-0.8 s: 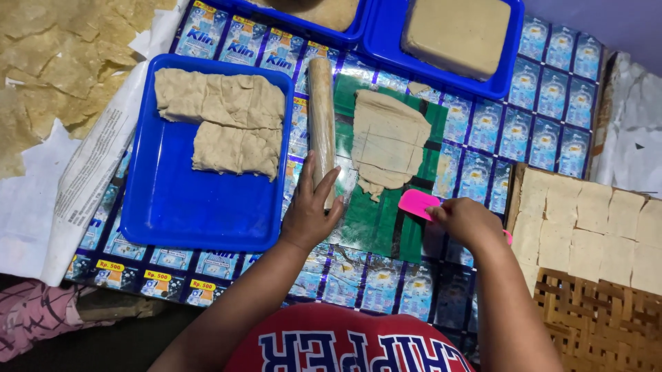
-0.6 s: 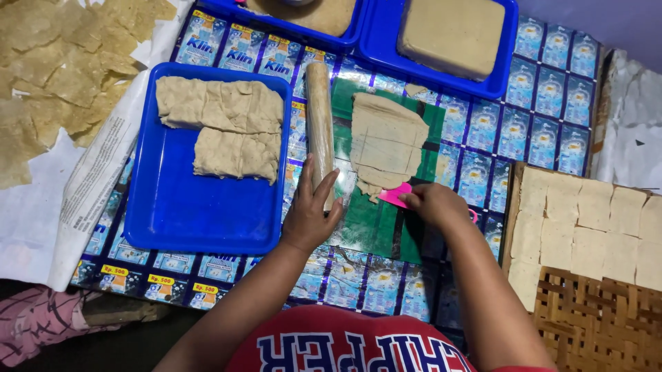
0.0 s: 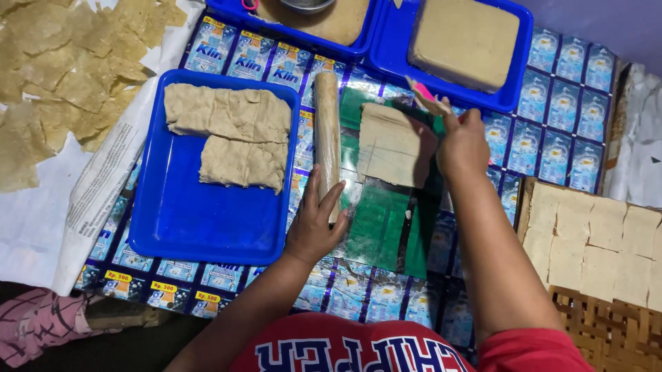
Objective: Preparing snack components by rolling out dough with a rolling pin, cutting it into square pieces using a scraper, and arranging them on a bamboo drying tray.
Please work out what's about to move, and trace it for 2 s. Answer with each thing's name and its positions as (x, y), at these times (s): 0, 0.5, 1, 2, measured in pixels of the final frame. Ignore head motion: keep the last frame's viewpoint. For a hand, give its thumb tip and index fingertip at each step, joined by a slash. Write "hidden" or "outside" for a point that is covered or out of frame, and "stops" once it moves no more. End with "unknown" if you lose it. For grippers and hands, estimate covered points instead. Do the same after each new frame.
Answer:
pink plastic scraper: (429, 98) (452, 192) (437, 196) (470, 165)
ragged dough trimming: (432, 104) (413, 119) stops
right hand: (443, 140)/(444, 135) (466, 219)/(456, 196) (446, 222)/(435, 197) (474, 176)/(475, 178)

